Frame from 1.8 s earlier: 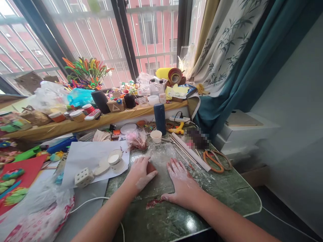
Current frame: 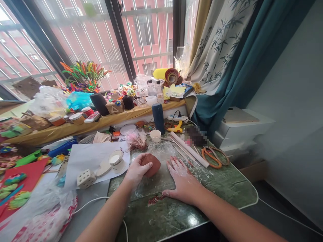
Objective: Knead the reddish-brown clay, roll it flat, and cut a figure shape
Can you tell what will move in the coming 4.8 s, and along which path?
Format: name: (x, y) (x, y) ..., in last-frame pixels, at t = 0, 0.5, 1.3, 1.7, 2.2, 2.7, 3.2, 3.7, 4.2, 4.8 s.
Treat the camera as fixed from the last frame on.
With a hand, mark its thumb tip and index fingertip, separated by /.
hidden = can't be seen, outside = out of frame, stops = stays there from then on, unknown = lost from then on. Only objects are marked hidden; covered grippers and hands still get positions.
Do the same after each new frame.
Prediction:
left hand: (153, 163)/(150, 155) (157, 168)/(156, 155) (158, 175)/(156, 158) (154, 178)/(154, 158) (150, 173)/(141, 148) (145, 165)/(144, 157) (140, 158)/(144, 156) (139, 158)/(143, 155) (144, 162)/(146, 158) (136, 156)/(142, 155)
right hand: (163, 195)/(167, 162) (163, 195)/(168, 162) (169, 204)/(170, 170) (167, 198)/(168, 169) (146, 164)/(149, 158) (147, 164)/(149, 158) (150, 168)/(149, 164) (150, 165)/(150, 164) (148, 168)/(148, 159) (151, 165)/(150, 161)

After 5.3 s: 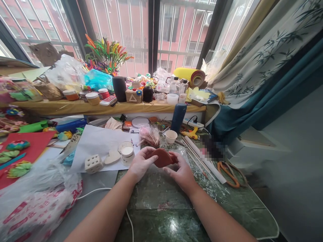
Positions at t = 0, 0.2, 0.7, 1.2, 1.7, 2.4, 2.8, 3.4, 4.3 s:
reddish-brown clay slab: (162, 158) (162, 159) (165, 161) (165, 162) (163, 158) (170, 159) (167, 160) (165, 163) (164, 161)
left hand: (159, 157)/(157, 153) (162, 162)/(159, 153) (158, 157)/(158, 151) (160, 162)/(160, 153) (164, 167)/(164, 156) (160, 159)/(160, 152) (159, 157)/(160, 152) (161, 162)/(162, 156) (158, 157)/(159, 151)
right hand: (164, 168)/(166, 155) (165, 166)/(164, 159) (167, 164)/(164, 159) (165, 166)/(162, 161) (168, 163)/(167, 157) (168, 163)/(167, 159) (168, 163)/(168, 161) (165, 169)/(164, 161) (167, 164)/(165, 161)

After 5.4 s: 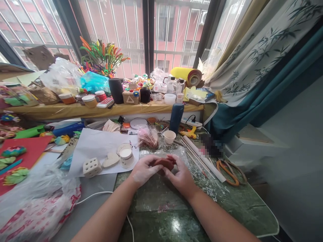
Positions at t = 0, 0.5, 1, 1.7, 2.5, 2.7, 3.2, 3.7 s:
reddish-brown clay slab: (164, 164) (161, 162) (161, 162) (159, 160) (164, 165) (170, 159) (164, 161) (166, 162)
left hand: (163, 166)/(164, 162) (160, 162)/(159, 157) (159, 162)/(159, 158) (160, 164)/(159, 154) (161, 166)/(160, 156) (155, 157)/(156, 153) (157, 161)/(158, 155) (161, 162)/(161, 157)
right hand: (164, 169)/(166, 156) (162, 170)/(160, 163) (167, 165)/(164, 161) (165, 169)/(162, 161) (163, 169)/(162, 159) (169, 162)/(167, 156) (163, 166)/(164, 157) (165, 166)/(165, 156)

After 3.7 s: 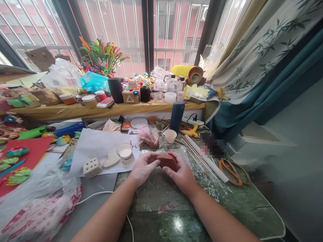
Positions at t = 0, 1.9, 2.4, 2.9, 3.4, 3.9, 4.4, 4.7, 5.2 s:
reddish-brown clay slab: (167, 162) (158, 150) (161, 167) (176, 164) (166, 161) (170, 155) (169, 162) (173, 154) (162, 179)
right hand: (166, 167)/(166, 156) (154, 153)/(153, 149) (154, 172)/(149, 169) (170, 164)/(168, 160) (163, 163)/(164, 156) (167, 150)/(166, 148) (162, 163)/(161, 161) (166, 171)/(162, 161) (154, 149)/(162, 165)

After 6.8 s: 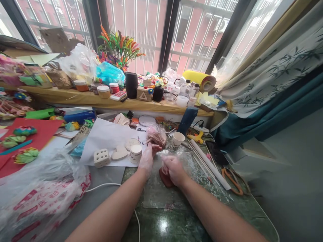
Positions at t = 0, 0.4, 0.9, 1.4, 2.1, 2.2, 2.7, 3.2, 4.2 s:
reddish-brown clay slab: (166, 177) (166, 177) (166, 177) (175, 175) (171, 173) (171, 172) (172, 174) (175, 171) (167, 173)
left hand: (151, 143)/(159, 149) (156, 145)/(161, 150) (169, 158)/(172, 155) (181, 188)/(178, 160) (179, 189)/(181, 169) (179, 187)/(180, 169) (183, 179)/(181, 168) (179, 172)/(179, 163) (171, 181)/(177, 164)
right hand: (164, 151)/(169, 168) (165, 157)/(171, 174) (184, 151)/(186, 162) (189, 150)/(187, 162) (195, 165)/(190, 174) (193, 166)/(189, 175) (196, 164)/(192, 174) (189, 169)/(191, 181) (173, 177)/(173, 161)

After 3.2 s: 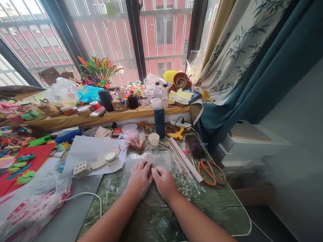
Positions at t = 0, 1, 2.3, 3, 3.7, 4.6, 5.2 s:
reddish-brown clay slab: (150, 173) (144, 175) (147, 171) (147, 169) (144, 163) (139, 164) (147, 162)
left hand: (151, 173)/(152, 165) (142, 183)/(146, 166) (144, 176)/(146, 164) (145, 174)/(147, 161) (144, 166)/(143, 154) (138, 163)/(140, 157) (126, 158)/(133, 152)
right hand: (152, 170)/(155, 180) (144, 179)/(146, 163) (144, 179)/(151, 161) (146, 179)/(150, 162) (143, 184)/(150, 162) (147, 174)/(153, 158) (147, 155)/(145, 153)

